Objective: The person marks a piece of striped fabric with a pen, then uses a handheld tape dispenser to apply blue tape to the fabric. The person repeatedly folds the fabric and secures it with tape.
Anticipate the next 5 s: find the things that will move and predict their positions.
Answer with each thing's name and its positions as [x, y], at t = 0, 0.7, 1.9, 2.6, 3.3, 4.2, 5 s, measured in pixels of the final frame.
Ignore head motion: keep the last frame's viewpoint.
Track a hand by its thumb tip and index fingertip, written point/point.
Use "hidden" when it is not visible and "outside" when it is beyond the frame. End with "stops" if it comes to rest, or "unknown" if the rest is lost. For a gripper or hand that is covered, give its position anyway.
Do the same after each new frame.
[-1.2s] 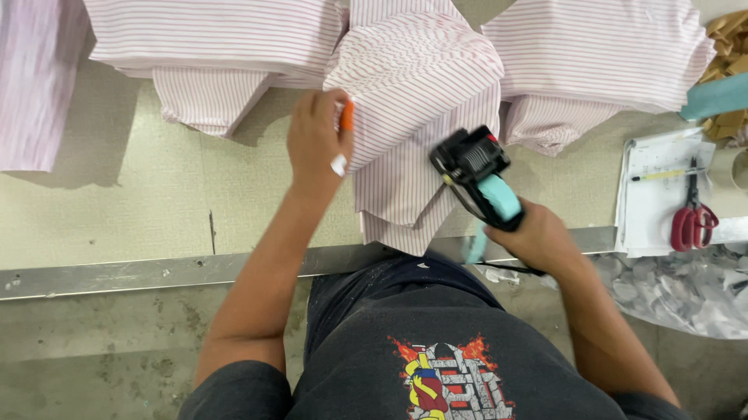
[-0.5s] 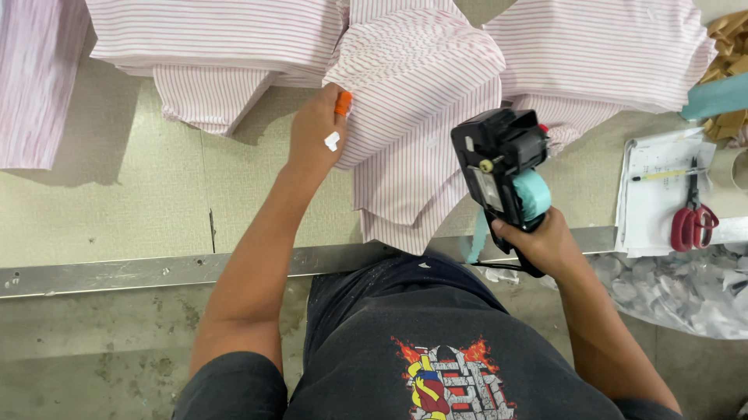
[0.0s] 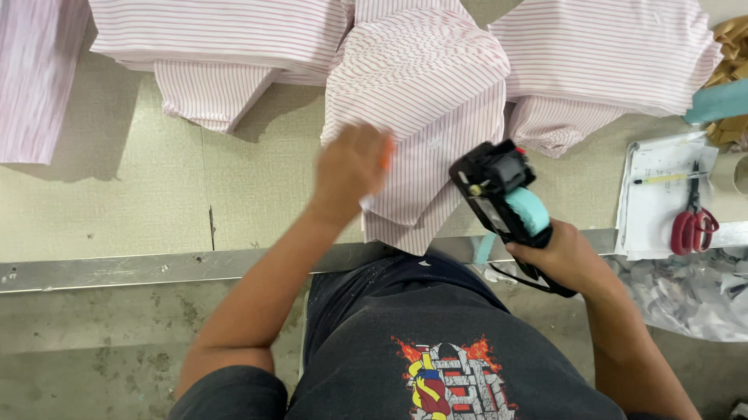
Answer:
black handheld tape dispenser with blue tape: [503, 195] [492, 168] [419, 209] [409, 214] [414, 207] [412, 216] [448, 203]
left hand: [391, 149]/[384, 137] [352, 100]/[346, 108] [412, 175]/[392, 141] [404, 183]/[384, 150] [400, 179]/[381, 149] [394, 194]/[371, 166] [428, 167]/[393, 151]
right hand: [505, 249]/[530, 246] [481, 228]/[506, 224] [449, 240]/[475, 230] [456, 255]/[484, 250] [457, 257]/[486, 252] [462, 260]/[491, 250] [558, 251]/[548, 227]

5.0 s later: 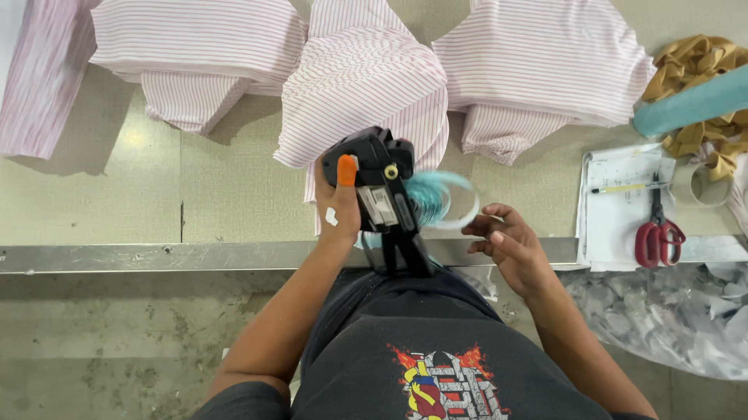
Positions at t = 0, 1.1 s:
black handheld tape dispenser with blue tape: [379, 189] [429, 189]
left hand: [350, 151]/[330, 142] [299, 116]/[289, 99]
right hand: [485, 238]/[482, 218] [415, 229]/[459, 223]

